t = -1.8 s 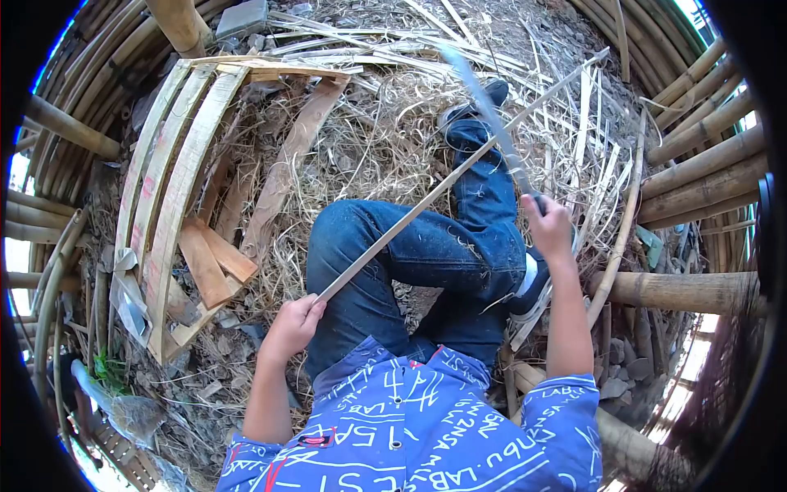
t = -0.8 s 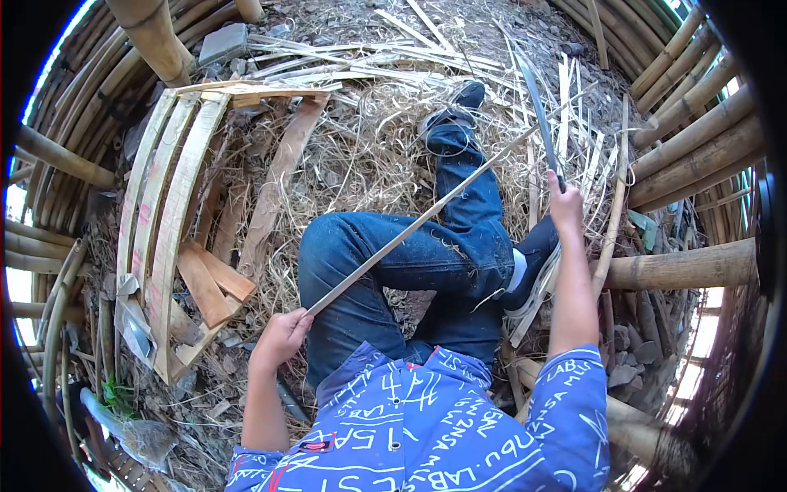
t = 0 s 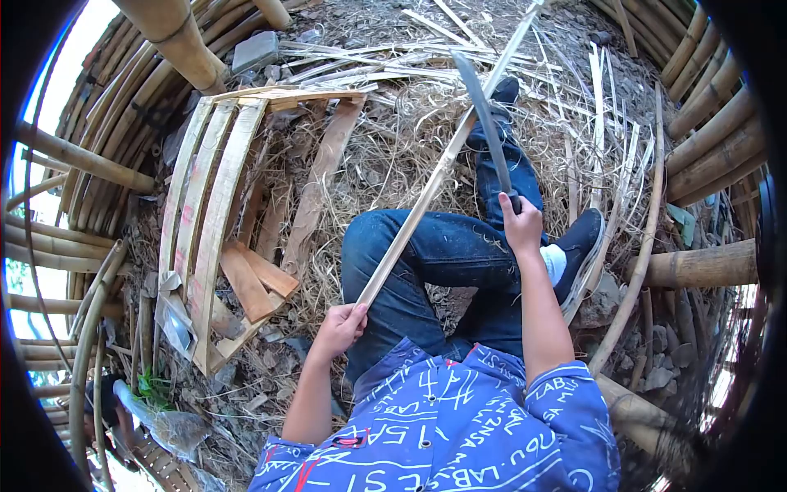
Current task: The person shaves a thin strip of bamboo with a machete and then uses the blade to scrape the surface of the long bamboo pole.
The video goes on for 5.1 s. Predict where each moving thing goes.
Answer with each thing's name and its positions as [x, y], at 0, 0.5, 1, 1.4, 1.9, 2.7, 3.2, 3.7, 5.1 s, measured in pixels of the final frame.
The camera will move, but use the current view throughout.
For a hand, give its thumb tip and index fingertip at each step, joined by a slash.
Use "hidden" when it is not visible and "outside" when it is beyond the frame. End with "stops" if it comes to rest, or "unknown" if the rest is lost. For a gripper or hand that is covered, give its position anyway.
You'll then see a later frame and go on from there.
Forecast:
machete with dark handle: [489, 132] [464, 137] [461, 140] [422, 152] [316, 257] [375, 199] [426, 152] [326, 263] [365, 222]
long thin bamboo strip: [443, 167] [425, 162] [410, 163] [405, 161] [407, 157] [410, 159] [417, 169] [415, 156] [415, 164]
left hand: [364, 302]/[363, 324] [376, 304]/[364, 317] [388, 307]/[366, 318] [378, 289]/[373, 313] [377, 290]/[380, 299] [377, 291]/[372, 308] [377, 293]/[372, 309] [377, 288]/[378, 301] [375, 292]/[368, 311]
right hand: [501, 190]/[510, 207] [487, 197]/[502, 210] [485, 199]/[501, 210] [464, 222]/[484, 228] [381, 293]/[410, 285] [439, 228]/[471, 219] [479, 189]/[506, 190] [393, 291]/[423, 278] [435, 245]/[464, 231]

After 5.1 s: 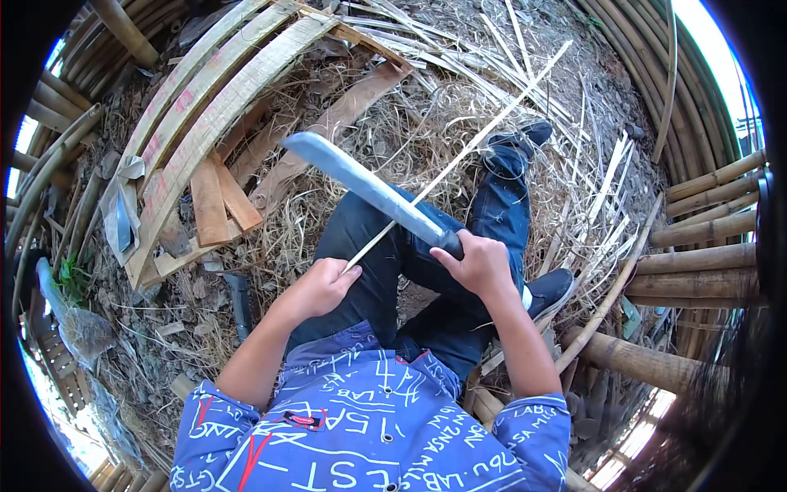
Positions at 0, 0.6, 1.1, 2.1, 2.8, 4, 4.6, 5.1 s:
machete with dark handle: [375, 191] [493, 118] [567, 138] [590, 184] [510, 184] [582, 184] [580, 185] [510, 191]
long thin bamboo strip: [455, 161] [458, 165] [448, 204] [467, 203] [472, 201] [470, 225] [470, 226] [470, 219]
left hand: [360, 267]/[343, 282] [353, 273]/[338, 285] [292, 317]/[281, 326] [299, 327]/[284, 332] [300, 321]/[288, 341] [298, 339]/[281, 350] [295, 333]/[278, 347] [294, 341]/[277, 345]
right hand: [437, 244]/[466, 242] [506, 174]/[518, 193] [575, 179]/[579, 205] [573, 242]/[559, 261] [532, 247]/[547, 259] [579, 238]/[577, 259] [572, 242]/[569, 263] [558, 245]/[576, 251]

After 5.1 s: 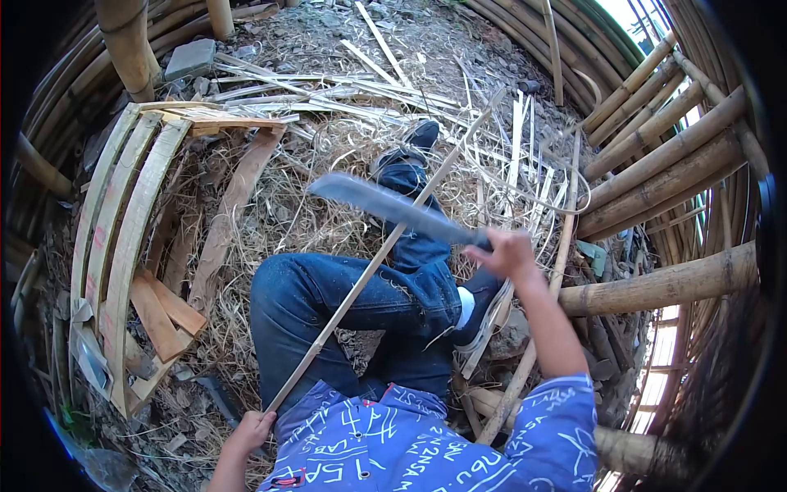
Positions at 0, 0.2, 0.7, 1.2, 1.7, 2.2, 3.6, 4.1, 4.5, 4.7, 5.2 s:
machete with dark handle: [402, 210] [475, 150] [483, 160] [394, 218] [514, 148] [431, 189] [429, 205] [348, 234] [360, 231] [358, 230] [296, 251]
long thin bamboo strip: [387, 246] [390, 258] [395, 252] [393, 250] [410, 265] [403, 256] [410, 260] [344, 233] [325, 213] stops
left hand: [276, 418]/[264, 426] [279, 406]/[268, 416] [280, 408]/[270, 418] [279, 412]/[270, 418] [280, 412]/[270, 417] [281, 410]/[272, 417] [283, 406]/[272, 417] [272, 373]/[271, 397] [281, 327]/[280, 353] [283, 324]/[281, 351] [288, 329]/[289, 351]
right hand: [469, 240]/[494, 236] [499, 186]/[518, 197] [491, 187]/[487, 215] [452, 258]/[478, 254] [521, 179]/[517, 205] [465, 236]/[482, 248] [453, 258]/[455, 287] [388, 314]/[401, 330] [387, 311]/[392, 331] [383, 308]/[383, 331] [343, 321]/[353, 338]

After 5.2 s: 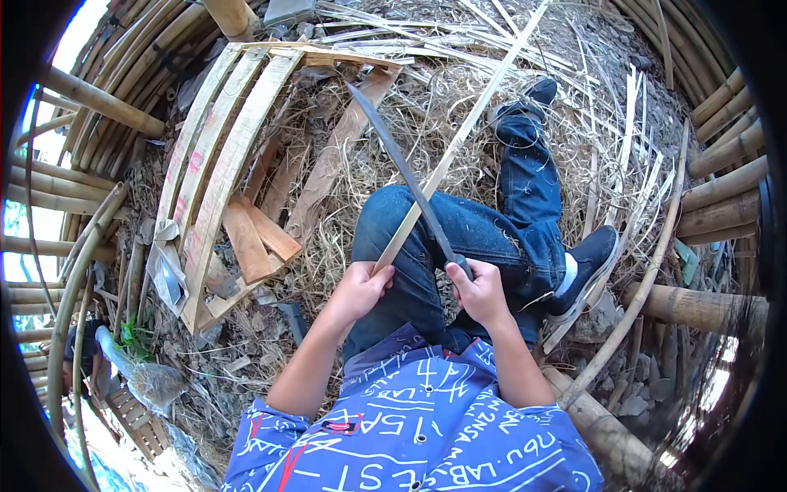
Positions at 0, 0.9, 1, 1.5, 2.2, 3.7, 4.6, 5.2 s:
machete with dark handle: [412, 182] [363, 193] [355, 188] [354, 199] [388, 149] [343, 221] [357, 198] [364, 194]
long thin bamboo strip: [451, 150] [442, 152] [435, 150] [425, 159] [425, 153] [417, 158] [403, 169] [404, 168]
left hand: [391, 262]/[385, 284] [401, 263]/[396, 277] [401, 257]/[398, 272] [389, 245]/[391, 269] [387, 252]/[387, 273] [374, 244]/[381, 273] [374, 242]/[374, 272] unknown
right hand: [450, 261]/[455, 281] [426, 267]/[447, 271] [425, 257]/[450, 258] [424, 228]/[461, 222] [451, 181]/[485, 177] [417, 244]/[453, 230] [427, 220]/[463, 207] [436, 213]/[472, 201]

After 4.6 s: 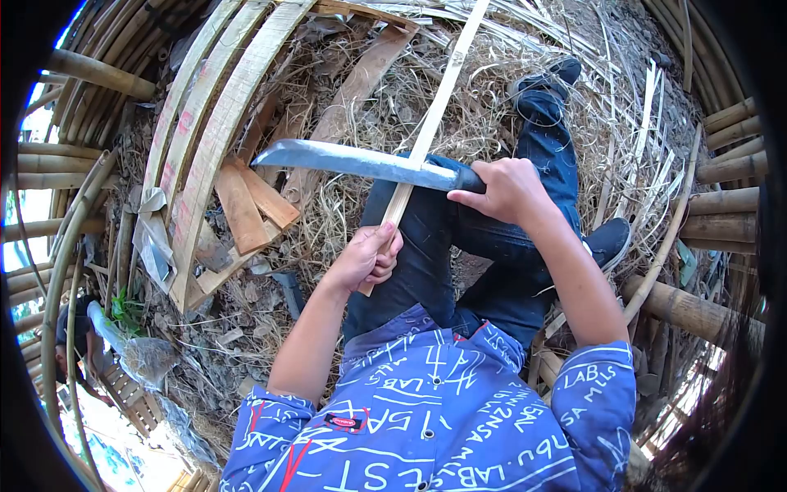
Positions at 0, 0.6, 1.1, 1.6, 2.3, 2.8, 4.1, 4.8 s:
machete with dark handle: [371, 165] [379, 160] [391, 154] [421, 137] [451, 140] [394, 162] [394, 168] [351, 178]
long thin bamboo strip: [427, 135] [429, 134] [431, 133] [442, 131] [458, 129] [465, 120] [443, 114] [429, 124]
right hand: [450, 195]/[489, 183] [461, 188]/[498, 177] [473, 186]/[509, 175] [499, 177]/[531, 170] [528, 182]/[560, 175] [478, 183]/[514, 171] [478, 207]/[509, 196] [431, 220]/[472, 207]

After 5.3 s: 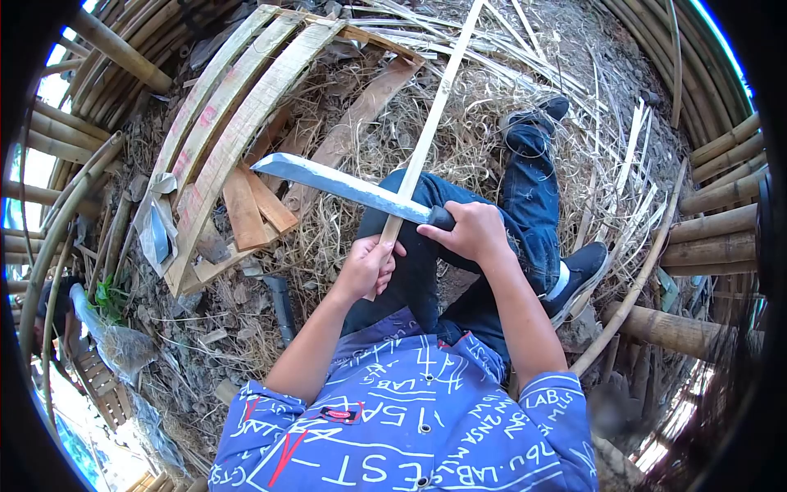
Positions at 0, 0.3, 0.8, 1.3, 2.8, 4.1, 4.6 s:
machete with dark handle: [353, 188] [351, 195] [352, 200] [420, 152] [474, 123] [454, 128] [387, 171]
long thin bamboo strip: [425, 140] [429, 136] [422, 149] [428, 147] [455, 148] [460, 152] [443, 153]
right hand: [419, 228]/[458, 220] [418, 230]/[456, 222] [421, 226]/[461, 219] [476, 194]/[508, 194] [521, 172]/[544, 179] [499, 174]/[521, 185] [450, 218]/[480, 219]

